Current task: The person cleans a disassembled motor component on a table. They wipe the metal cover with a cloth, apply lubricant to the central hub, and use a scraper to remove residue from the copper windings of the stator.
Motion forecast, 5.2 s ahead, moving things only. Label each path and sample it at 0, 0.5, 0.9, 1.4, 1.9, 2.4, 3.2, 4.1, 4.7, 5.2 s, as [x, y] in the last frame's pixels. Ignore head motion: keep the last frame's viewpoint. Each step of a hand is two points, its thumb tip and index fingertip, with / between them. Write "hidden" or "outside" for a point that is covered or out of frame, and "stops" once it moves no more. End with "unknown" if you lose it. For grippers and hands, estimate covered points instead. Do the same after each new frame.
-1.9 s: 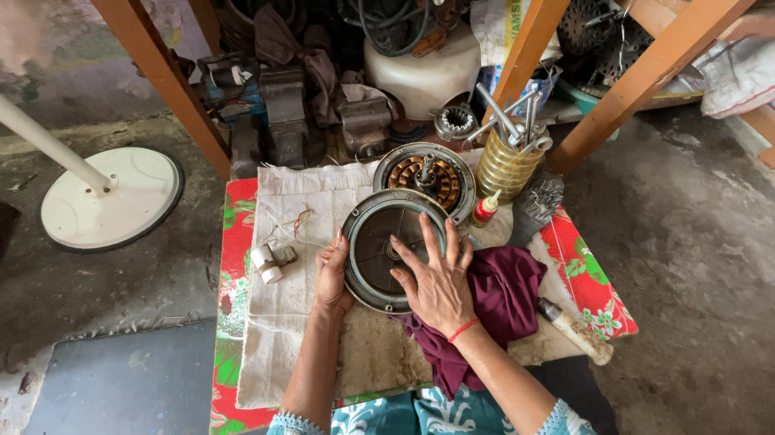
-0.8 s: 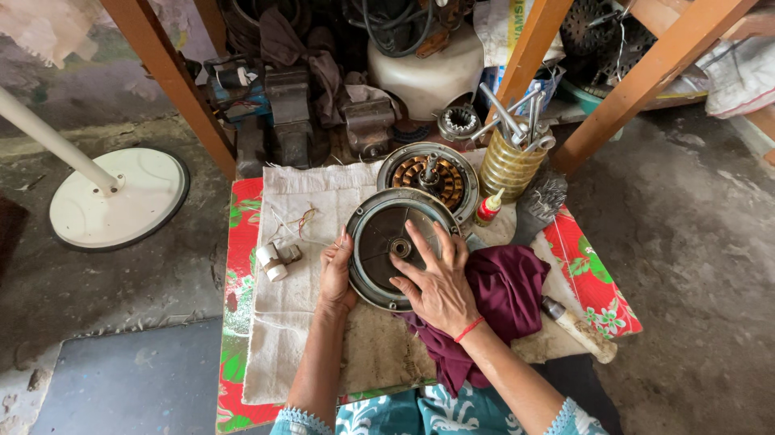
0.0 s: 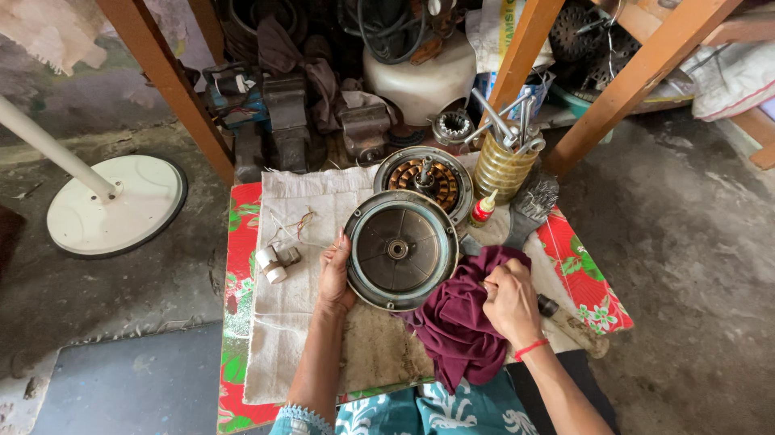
blue-green metal rotor ring: [401, 250] [401, 251] [404, 249] [403, 250] [400, 251] [400, 252] [400, 253] [394, 260] [434, 260] [427, 271]
maroon cloth: [466, 314] [465, 317] [477, 309] [478, 308] [452, 307] [451, 308] [459, 307] [474, 307] stops
left hand: [344, 235]/[359, 235] [346, 236]/[361, 232] [348, 235]/[361, 228] [346, 236]/[362, 232] [344, 235]/[355, 236] [346, 238]/[359, 233] [345, 239]/[357, 233] [339, 236]/[358, 245] [345, 236]/[363, 241] [341, 249]/[331, 232]
right hand: [492, 286]/[491, 281] [483, 279]/[498, 288] [535, 269]/[547, 261] [522, 265]/[521, 253] [418, 252]/[406, 228] [407, 251]/[400, 234] [503, 247]/[511, 231] [357, 300]/[373, 296] [502, 255]/[486, 281] [500, 254]/[477, 284]

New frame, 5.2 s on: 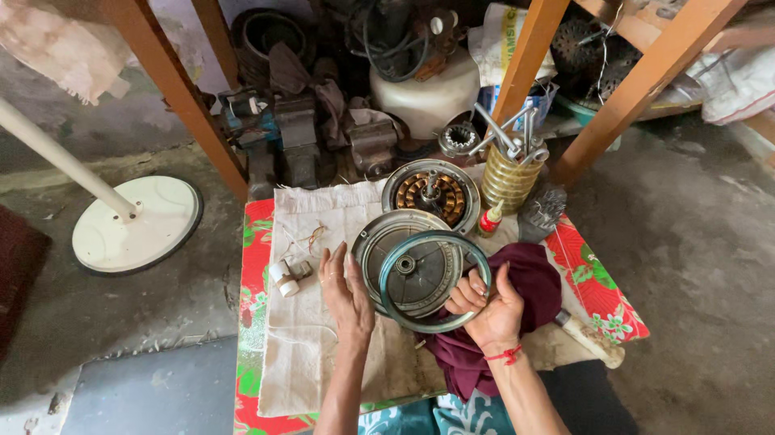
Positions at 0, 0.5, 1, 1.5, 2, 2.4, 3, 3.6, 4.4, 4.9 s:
round metal motor cover: [406, 263] [406, 263] [411, 265] [390, 228] [329, 212] [327, 220] stops
blue-green metal rotor ring: [436, 282] [419, 296] [358, 306] [361, 345] [376, 340] [374, 319] [405, 304] [430, 292] [426, 306] [424, 311]
maroon cloth: [499, 319] [499, 319] [499, 319] [499, 319] [499, 319] [499, 319] [466, 288] [468, 305] [471, 308] [482, 313]
left hand: [351, 261]/[342, 245] [396, 295]/[383, 297] [362, 318]/[347, 316] [371, 355]/[353, 350] [385, 345]/[358, 343] [391, 327]/[363, 330] [436, 301]/[422, 281] [434, 318]/[432, 296] [435, 330]/[431, 317] [447, 335]/[434, 331]
right hand: [507, 263]/[485, 293] [504, 256]/[489, 252] [447, 258]/[466, 257] [433, 208]/[446, 219] [371, 217]/[371, 225] [411, 251]/[432, 242] [426, 292]/[430, 277] [439, 242]/[422, 240] [442, 254]/[419, 247] [431, 273]/[422, 280]

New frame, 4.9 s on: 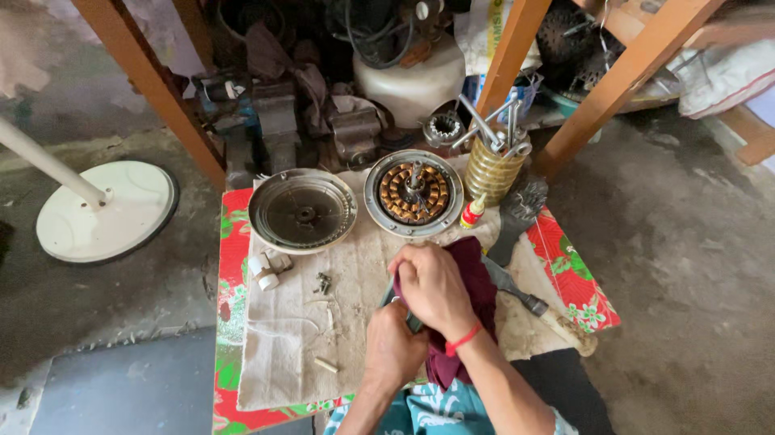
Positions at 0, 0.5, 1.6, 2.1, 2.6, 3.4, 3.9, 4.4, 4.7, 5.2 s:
blue-green metal rotor ring: [402, 302] [411, 301] [411, 269] [407, 282] [399, 291] [410, 274] [405, 285] [400, 295] [399, 304] [393, 276]
maroon cloth: [458, 306] [454, 313] [446, 304] [442, 306] [444, 311] [441, 308] [453, 300] [439, 307] [448, 315] [445, 308]
left hand: [425, 326]/[412, 323] [419, 332]/[403, 332] [423, 298]/[413, 287] [424, 304]/[418, 290] [354, 278]/[400, 293] [366, 278]/[390, 293] [379, 285]/[400, 292] [339, 322]/[369, 309] [338, 312]/[384, 301] [386, 240]/[384, 262]
right hand: [409, 264]/[400, 271] [436, 226]/[421, 242] [408, 208]/[411, 215] [405, 225]/[404, 230] [418, 223]/[425, 244] [429, 229]/[415, 237] [397, 272]/[391, 245] [426, 245]/[411, 258] [435, 239]/[431, 255] [463, 233]/[453, 235]

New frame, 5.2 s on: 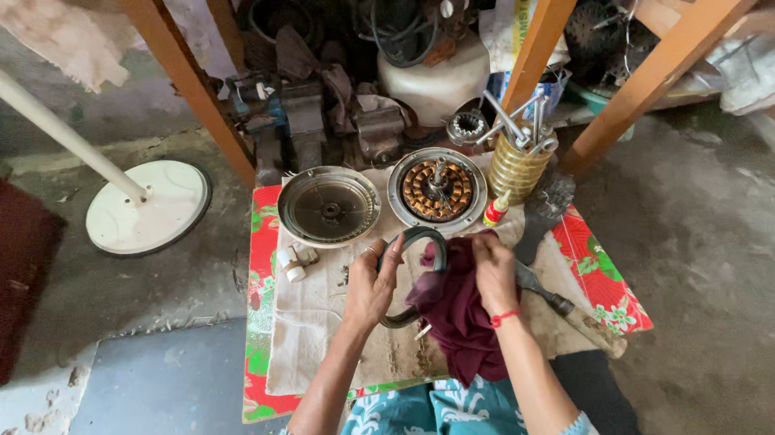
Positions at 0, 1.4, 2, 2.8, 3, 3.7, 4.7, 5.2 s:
blue-green metal rotor ring: [409, 277] [387, 256] [393, 252] [398, 253] [398, 250] [402, 238] stops
left hand: [403, 241]/[401, 263] [401, 212]/[398, 208] [405, 208]/[400, 204] [416, 203]/[405, 211] [415, 203]/[408, 207] [410, 222]/[388, 201] [408, 209]/[400, 200] [413, 207]/[403, 198]
right hand: [478, 234]/[469, 236] [399, 305]/[380, 284] [401, 309]/[380, 282] [417, 289]/[403, 274] [419, 289]/[399, 265] [415, 285]/[398, 270] [404, 306]/[386, 281] [412, 301]/[382, 283]

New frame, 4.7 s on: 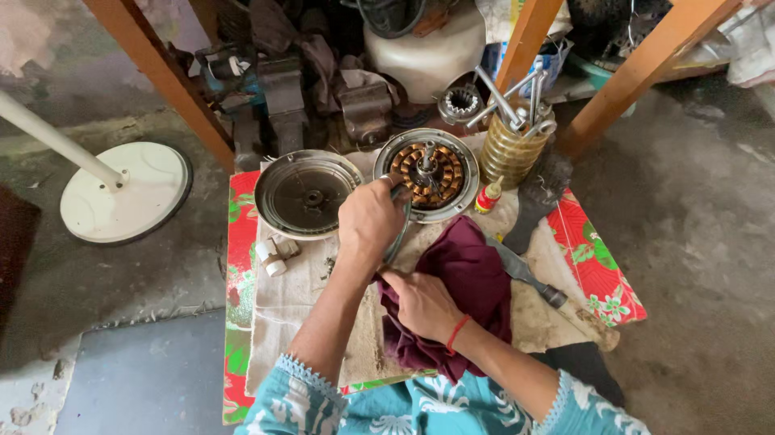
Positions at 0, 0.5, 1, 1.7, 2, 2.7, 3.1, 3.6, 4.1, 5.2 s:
left hand: [407, 193]/[398, 183] [412, 191]/[401, 181] [408, 190]/[399, 178] [397, 199]/[373, 173] [410, 218]/[395, 192] [421, 194]/[409, 197] [424, 193]/[411, 198] [419, 192]/[412, 200] [424, 194]/[411, 201] [416, 187]/[406, 192]
right hand: [401, 295]/[383, 268] [409, 291]/[378, 271] [421, 266]/[403, 239] [414, 272]/[393, 247] [408, 302]/[386, 291] [411, 297]/[385, 281] [421, 264]/[412, 243] [412, 281]/[410, 278] [407, 299]/[381, 287] [413, 263]/[400, 244]

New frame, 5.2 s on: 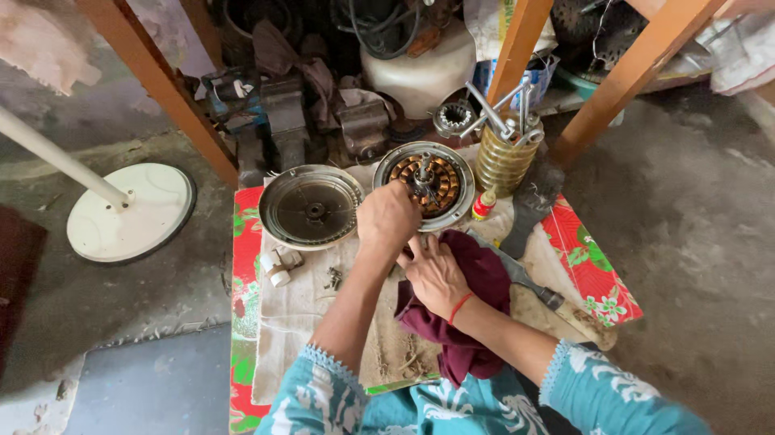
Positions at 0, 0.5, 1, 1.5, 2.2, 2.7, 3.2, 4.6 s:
left hand: [411, 195]/[402, 200] [412, 198]/[406, 201] [410, 197]/[405, 204] [407, 197]/[399, 202] [402, 197]/[388, 187] [397, 209]/[394, 205] [400, 191]/[398, 192] [398, 189]/[391, 185]
right hand: [411, 269]/[399, 251] [408, 292]/[397, 282] [406, 290]/[383, 284] [413, 266]/[404, 254] [402, 275]/[399, 262] [383, 311]/[375, 302] [401, 284]/[388, 265] [398, 282]/[392, 258]

